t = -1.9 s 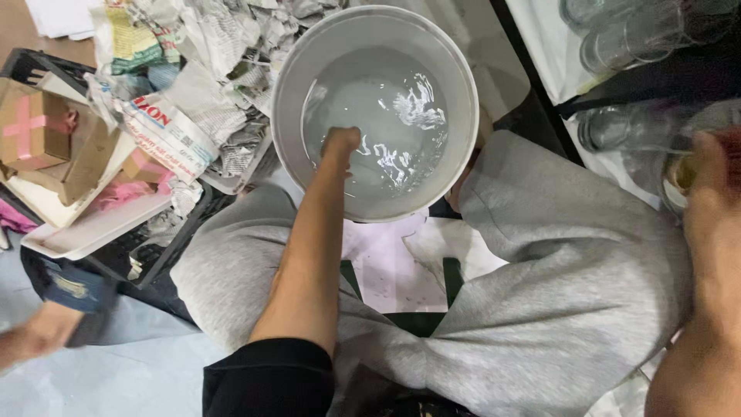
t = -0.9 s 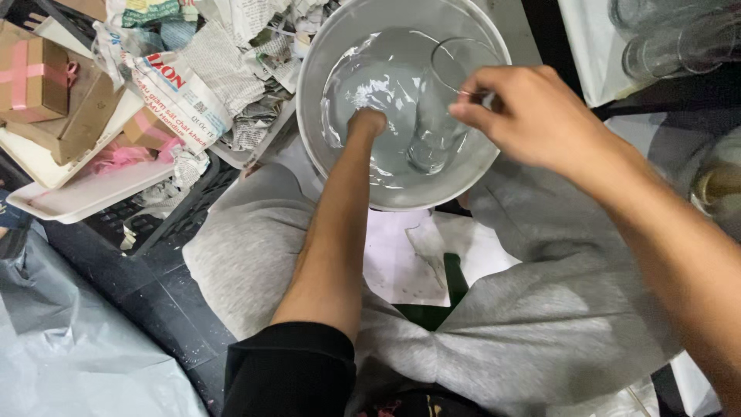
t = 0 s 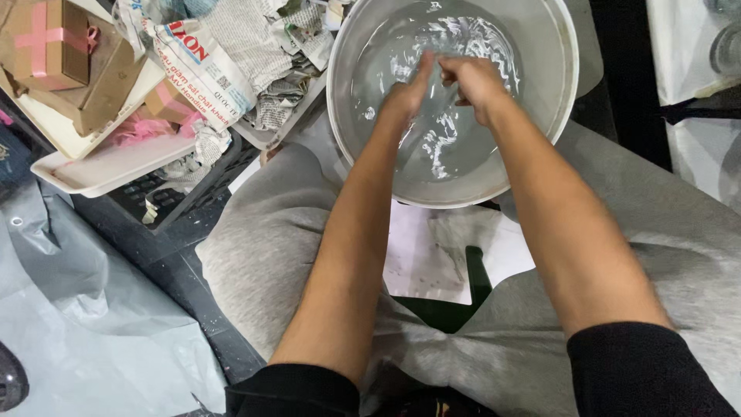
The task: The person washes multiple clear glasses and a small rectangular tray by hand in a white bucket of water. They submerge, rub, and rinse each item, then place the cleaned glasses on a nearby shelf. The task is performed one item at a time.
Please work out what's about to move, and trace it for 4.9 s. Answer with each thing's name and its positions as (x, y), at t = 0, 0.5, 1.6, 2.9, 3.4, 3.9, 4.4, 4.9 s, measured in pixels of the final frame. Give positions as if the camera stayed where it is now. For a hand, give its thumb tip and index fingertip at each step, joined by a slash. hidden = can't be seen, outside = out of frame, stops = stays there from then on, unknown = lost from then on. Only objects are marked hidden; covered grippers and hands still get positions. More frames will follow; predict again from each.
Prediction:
clear drinking glass: hidden hidden hidden hidden hidden (523, 52) (455, 116) (444, 116)
left hand: (426, 57)/(406, 94) (430, 73)/(404, 88) (407, 104)/(418, 97) unknown
right hand: (444, 58)/(444, 77) (444, 73)/(440, 78) (460, 109)/(449, 106) (624, 14)/(596, 2) (621, 3)/outside (515, 79)/(565, 30) (435, 151)/(472, 121) (467, 136)/(456, 122)

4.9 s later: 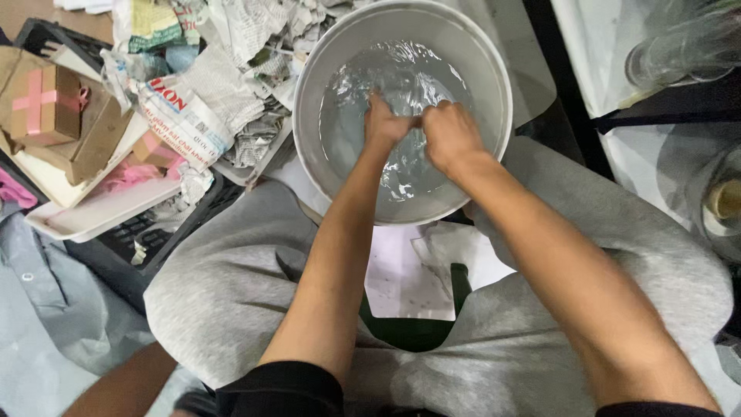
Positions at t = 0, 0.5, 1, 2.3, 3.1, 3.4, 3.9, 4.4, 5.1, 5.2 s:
clear drinking glass: (408, 122) (400, 112) (395, 108) hidden hidden hidden hidden hidden hidden hidden
clear drinking glass: (677, 52) (677, 52) (677, 52) (677, 45) outside (432, 33) (389, 92) (393, 115) (402, 125) (402, 125)
left hand: (422, 122)/(371, 88) (415, 147)/(386, 114) (402, 122)/(400, 94) (609, 71)/outside (552, 34)/outside (422, 67)/outside (387, 135)/(381, 82) (386, 148)/(360, 107) (391, 178)/(372, 159) (391, 178)/(375, 159)
right hand: (435, 140)/(425, 128) (437, 120)/(432, 76) (477, 83)/(490, 64) (406, 156)/(399, 123) (431, 107)/(437, 79) (463, 84)/(476, 22) (390, 104)/(403, 57) (414, 82)/(425, 80) (416, 102)/(443, 86) (420, 105)/(444, 87)

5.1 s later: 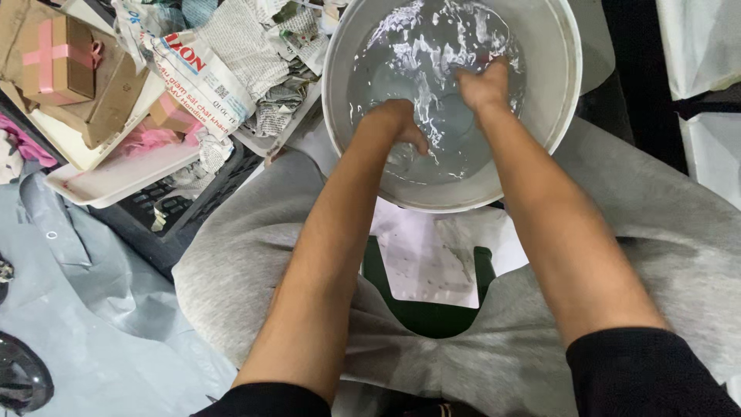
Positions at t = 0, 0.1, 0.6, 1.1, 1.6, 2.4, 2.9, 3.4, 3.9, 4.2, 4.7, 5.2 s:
clear drinking glass: (438, 98) (437, 99) (419, 120) (417, 115) (410, 111) (408, 104) (416, 108) (419, 102) (428, 92) (433, 87) (441, 90) (448, 87)
left hand: (419, 156)/(400, 134) (420, 157)/(403, 135) (440, 118)/(410, 99) (429, 99)/(420, 105) (406, 80)/(401, 83) (420, 69)/(419, 85) (426, 64)/(420, 87) (418, 76)/(414, 86) (426, 55)/(415, 65) (450, 94)/(435, 57) (433, 46)/(427, 81) (448, 91)/(465, 73)
right hand: (454, 73)/(485, 56) (457, 76)/(486, 56) (422, 78)/(427, 94) (425, 86)/(411, 97) (412, 118)/(408, 112) (420, 80)/(417, 84) (424, 89)/(430, 94) (422, 84)/(418, 80) (442, 46)/(449, 70) (447, 40)/(446, 50) (447, 49)/(438, 62) (463, 49)/(437, 67)

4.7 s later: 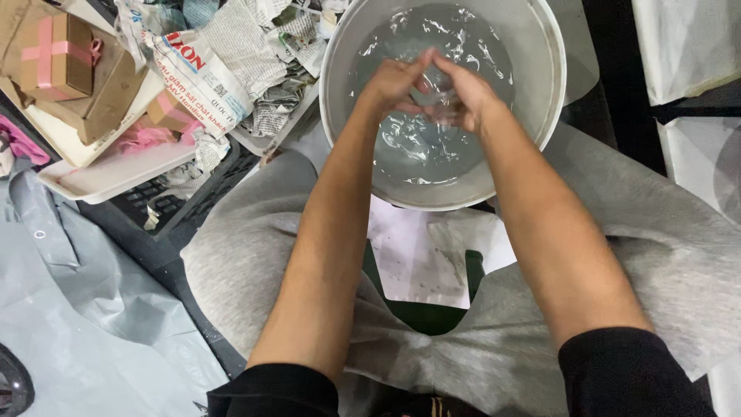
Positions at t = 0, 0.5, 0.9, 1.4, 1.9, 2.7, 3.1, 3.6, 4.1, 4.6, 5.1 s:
clear drinking glass: (435, 93) (442, 90) (440, 104) (430, 111) (427, 102) (430, 84) (434, 88) (430, 81) (446, 81) (446, 88) (433, 90)
left hand: (428, 50)/(422, 84) (443, 94)/(459, 77) (445, 68)/(420, 85) (436, 68)/(427, 87) (422, 68)/(416, 74) (417, 54)/(392, 77) (419, 62)/(426, 113) (430, 40)/(406, 51) (447, 66)/(439, 65) (451, 76)/(453, 82) (427, 43)/(422, 72)
right hand: (441, 53)/(432, 66) (457, 53)/(431, 71) (450, 70)/(434, 84) (432, 77)/(428, 83) (434, 70)/(428, 77) (413, 96)/(425, 84) (449, 61)/(443, 73) (446, 51)/(430, 70) (459, 45)/(435, 61) (467, 50)/(448, 68) (446, 52)/(428, 71)

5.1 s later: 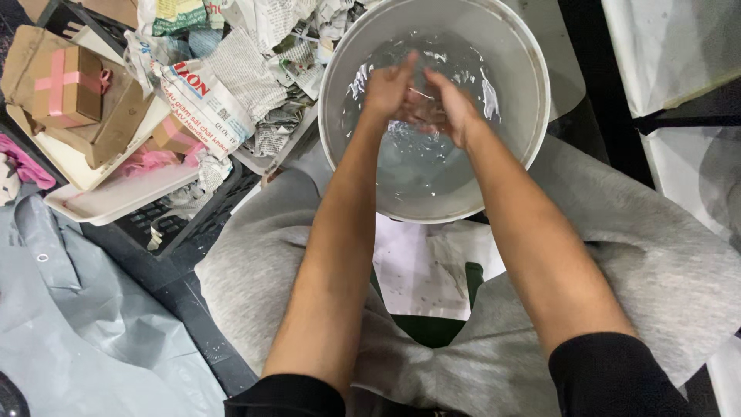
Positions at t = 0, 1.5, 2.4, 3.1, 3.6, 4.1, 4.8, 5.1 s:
clear drinking glass: (421, 104) (417, 101) (450, 82) (441, 123) (454, 145) (444, 92) (455, 131) (468, 130)
left hand: (414, 60)/(410, 87) (420, 88)/(406, 91) (430, 55)/(435, 58) (347, 84)/(389, 88) (367, 108)/(405, 109) (392, 95)/(399, 79) (405, 156)/(404, 134) (412, 155)/(414, 135)
right hand: (431, 68)/(416, 87) (404, 118)/(424, 79) (427, 95)/(466, 51) unknown

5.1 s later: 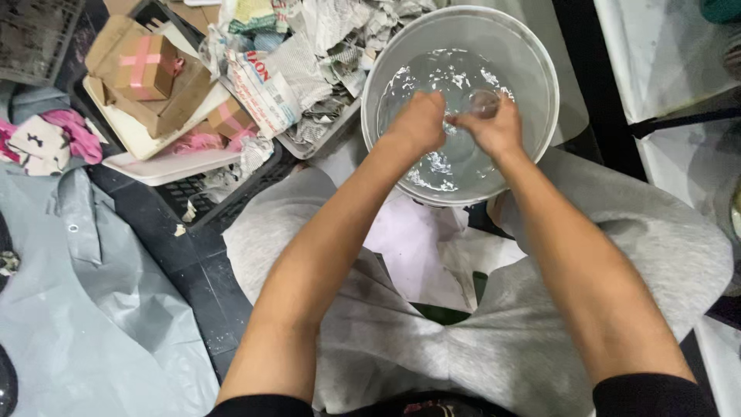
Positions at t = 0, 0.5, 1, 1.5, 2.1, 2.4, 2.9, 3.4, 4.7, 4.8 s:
clear drinking glass: (482, 107) (489, 82) (493, 65) (499, 41) (470, 110) (487, 101) (543, 84) outside (739, 332) (737, 328)
left hand: (430, 129)/(432, 112) (427, 129)/(428, 107) (424, 57)/(423, 13) (388, 125)/(390, 90) (472, 169)/(469, 75) (481, 142)/(487, 65) (534, 124)/(549, 40) outside (638, 384)/(660, 372) (637, 383)/(660, 372)
right hand: (449, 121)/(477, 97) (452, 91)/(489, 65) unknown

